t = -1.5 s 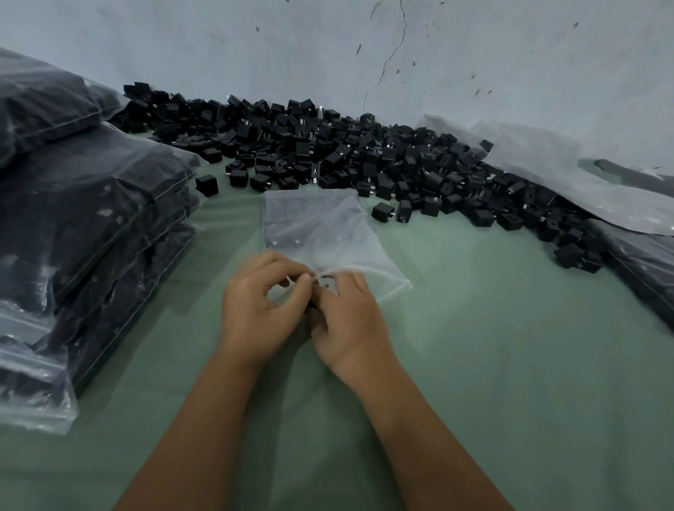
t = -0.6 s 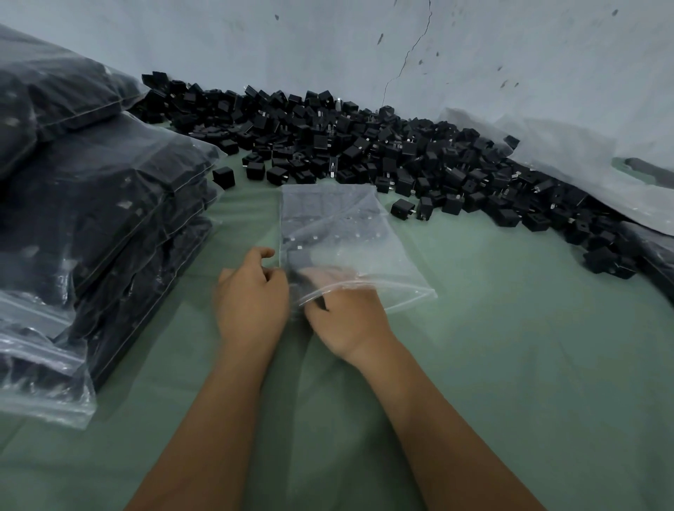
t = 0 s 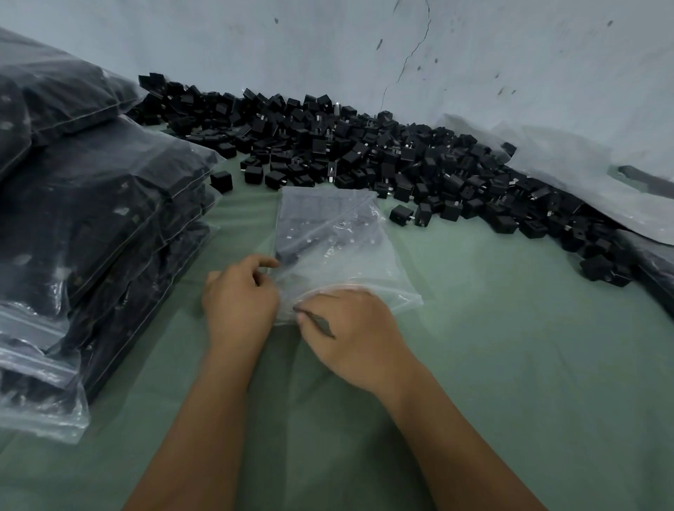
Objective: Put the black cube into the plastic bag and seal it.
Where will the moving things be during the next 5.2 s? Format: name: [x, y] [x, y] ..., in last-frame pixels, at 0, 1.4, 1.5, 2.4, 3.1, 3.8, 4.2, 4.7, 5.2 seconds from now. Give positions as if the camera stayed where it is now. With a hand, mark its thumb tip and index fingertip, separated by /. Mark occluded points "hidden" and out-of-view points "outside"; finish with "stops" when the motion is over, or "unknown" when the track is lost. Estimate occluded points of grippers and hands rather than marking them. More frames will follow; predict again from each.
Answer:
clear plastic zip bag: [337, 249] [338, 259] [338, 260] [334, 264] [342, 259] [340, 249] [341, 253] [341, 258] [336, 255]
black cube charger: hidden hidden hidden [415, 287] [419, 285] [317, 298] [325, 294] [325, 286] [307, 266]
left hand: [255, 278]/[275, 260] [305, 236]/[316, 221] [304, 235]/[315, 221] [305, 236]/[315, 223] [312, 288]/[317, 268] [313, 288]/[329, 263] [310, 269]/[324, 251] [316, 273]/[324, 247] [270, 265]/[260, 238]
right hand: [302, 310]/[308, 321] [395, 197]/[395, 201] [405, 202]/[409, 213] [447, 192]/[439, 195] [424, 296]/[417, 272] [306, 313]/[318, 278] [318, 301]/[332, 290] [318, 308]/[318, 297] [307, 293]/[312, 291]

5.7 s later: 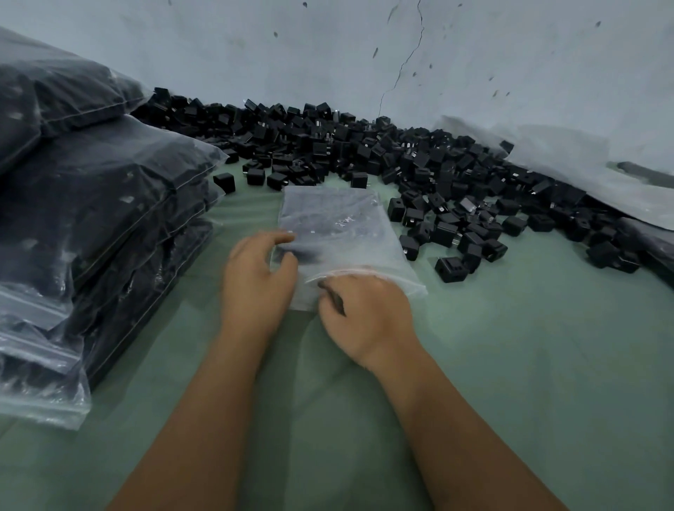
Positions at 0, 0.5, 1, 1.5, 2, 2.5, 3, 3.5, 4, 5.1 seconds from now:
black cube charger: [451, 270] [445, 271] [372, 264] [333, 293] [343, 283] hidden hidden hidden [337, 248] [337, 248]
left hand: [286, 255]/[293, 235] [359, 296]/[350, 265] [329, 262]/[332, 266] [324, 251]/[335, 256] [335, 262]/[341, 257] [336, 279]/[335, 281] [339, 282]/[335, 286] [331, 274]/[332, 277] [333, 281]/[336, 287] [334, 282]/[338, 287]
right hand: [324, 285]/[337, 305] [445, 277]/[445, 258] [363, 269]/[367, 249] [339, 297]/[335, 284] [353, 295]/[339, 272] [335, 294]/[332, 290] [338, 290]/[337, 299] [340, 284]/[342, 295] [400, 248]/[390, 235] [421, 241]/[420, 230]

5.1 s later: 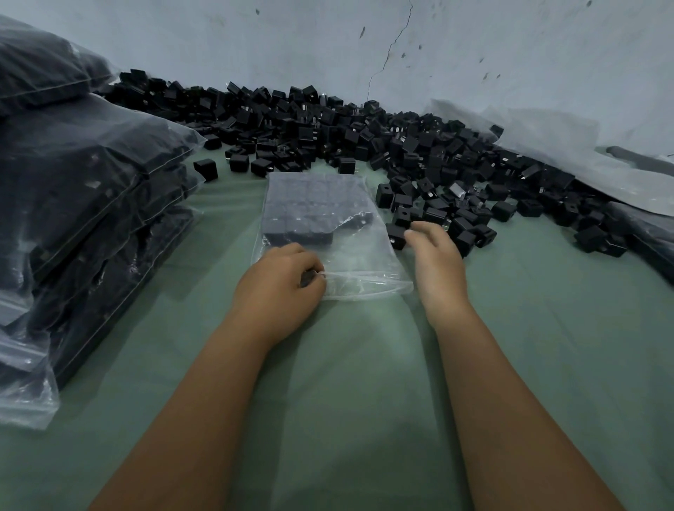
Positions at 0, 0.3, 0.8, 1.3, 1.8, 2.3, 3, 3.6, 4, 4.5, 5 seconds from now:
black cube charger: [397, 236] [401, 241] [408, 248] [342, 266] [323, 276] [326, 263] [339, 265] [340, 253] [341, 245] [343, 235] [343, 235]
black cube charger: [463, 243] [463, 243] [463, 243] [463, 243] [463, 243] [463, 243] [463, 243] [463, 243] [463, 243] [455, 248] [449, 251]
left hand: [319, 270]/[323, 275] [319, 270]/[323, 275] [319, 271]/[323, 275] [314, 259]/[318, 258] [303, 243]/[313, 232] [310, 243]/[317, 237] [310, 248]/[319, 242] [321, 257]/[328, 255] [319, 261]/[327, 256] [318, 266]/[324, 265] [318, 268]/[326, 271]
right hand: [408, 226]/[407, 215] [383, 231]/[387, 209] [401, 254]/[388, 232] [334, 269]/[330, 250] [341, 295]/[334, 291] [299, 299]/[306, 254] [306, 291]/[330, 259] [326, 285]/[333, 268] [319, 274]/[317, 271] [405, 240]/[396, 224] [444, 263]/[447, 240]

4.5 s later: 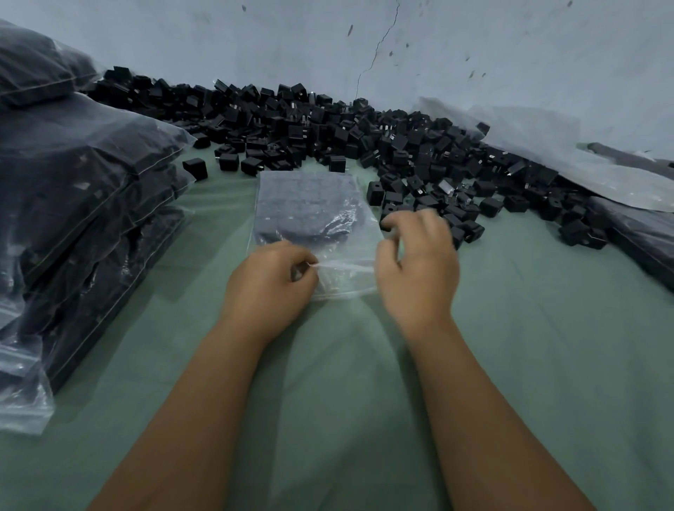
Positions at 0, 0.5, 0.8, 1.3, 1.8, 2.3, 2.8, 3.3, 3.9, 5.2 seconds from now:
black cube charger: [445, 244] [439, 247] [437, 240] [338, 268] [341, 271] [355, 259] hidden hidden [359, 244] [347, 231]
left hand: [311, 264]/[317, 263] [312, 266]/[319, 268] [317, 270]/[322, 271] [310, 251]/[315, 256] [312, 253]/[316, 258] [320, 261]/[323, 267] [324, 264]/[326, 270] [322, 264]/[325, 270] [323, 265]/[324, 270] [330, 258]/[323, 272]
right hand: [397, 236]/[388, 221] [434, 259]/[437, 236] [410, 233]/[429, 235] [333, 287]/[357, 269] [331, 278]/[361, 269] [338, 263]/[372, 233] [361, 249]/[369, 214] [375, 254]/[387, 235] [369, 251]/[378, 221] [357, 261]/[349, 224]

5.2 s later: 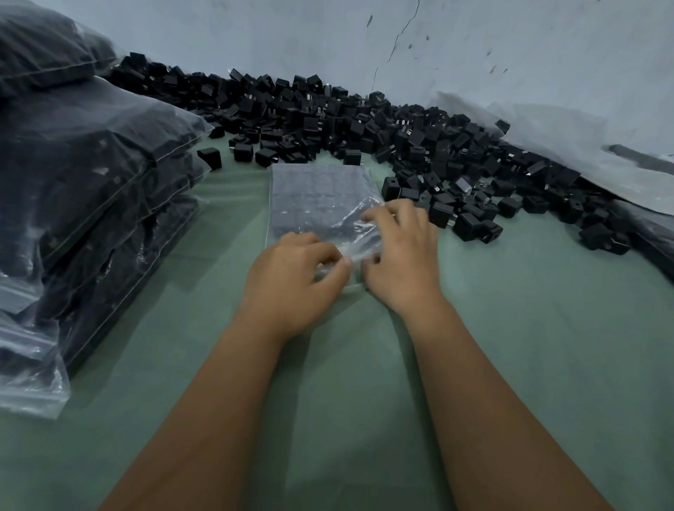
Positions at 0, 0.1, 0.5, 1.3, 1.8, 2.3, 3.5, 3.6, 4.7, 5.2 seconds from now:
clear plastic zip bag: [324, 221] [325, 221] [325, 213] [335, 213] [334, 206] [329, 212] [325, 217] [329, 218] [327, 212] [326, 211]
black cube charger: [441, 214] [441, 214] [441, 214] [424, 214] [327, 253] [304, 256] hidden hidden hidden hidden
black cube charger: [468, 225] [468, 225] [468, 225] [468, 225] [468, 225] [468, 225] [468, 225] [458, 228] [328, 261] [329, 267]
left hand: [347, 254]/[338, 268] [323, 237]/[320, 251] [320, 257]/[307, 226] [309, 252]/[314, 246] [309, 229]/[315, 217] [265, 256]/[264, 252] [270, 264]/[300, 211] [271, 264]/[302, 216] [299, 231]/[297, 208] [295, 226]/[312, 212]
right hand: [372, 258]/[365, 220] [354, 264]/[350, 244] [373, 221]/[368, 203] [416, 222]/[426, 195] [333, 239]/[342, 259] [326, 269]/[310, 265] [374, 221]/[367, 228] [426, 219]/[423, 200] [323, 250]/[340, 263] [319, 270]/[328, 249]

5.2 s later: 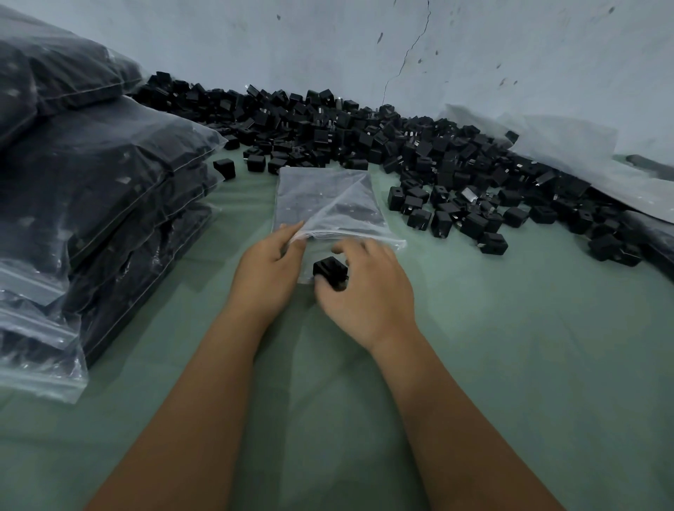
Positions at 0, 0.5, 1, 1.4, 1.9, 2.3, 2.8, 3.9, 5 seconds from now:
black cube charger: [331, 272] [334, 263] [325, 260] [322, 256] hidden hidden hidden hidden hidden
black cube charger: [493, 243] [493, 243] [493, 243] [493, 243] [493, 243] [493, 243] hidden [341, 255] hidden
left hand: [300, 232]/[316, 219] [302, 235]/[313, 221] [303, 251]/[316, 223] [290, 263]/[299, 218] [287, 258]/[294, 233] [285, 264]/[316, 220] [303, 261]/[322, 231] [318, 238]/[329, 223] [320, 246]/[328, 228]
right hand: [321, 274]/[331, 254] [340, 246]/[349, 266] [333, 280]/[319, 268] [320, 284]/[312, 259] [306, 284]/[298, 273] [305, 287]/[292, 272] [467, 243]/[462, 222] [335, 269]/[359, 267] [323, 268]/[331, 249]

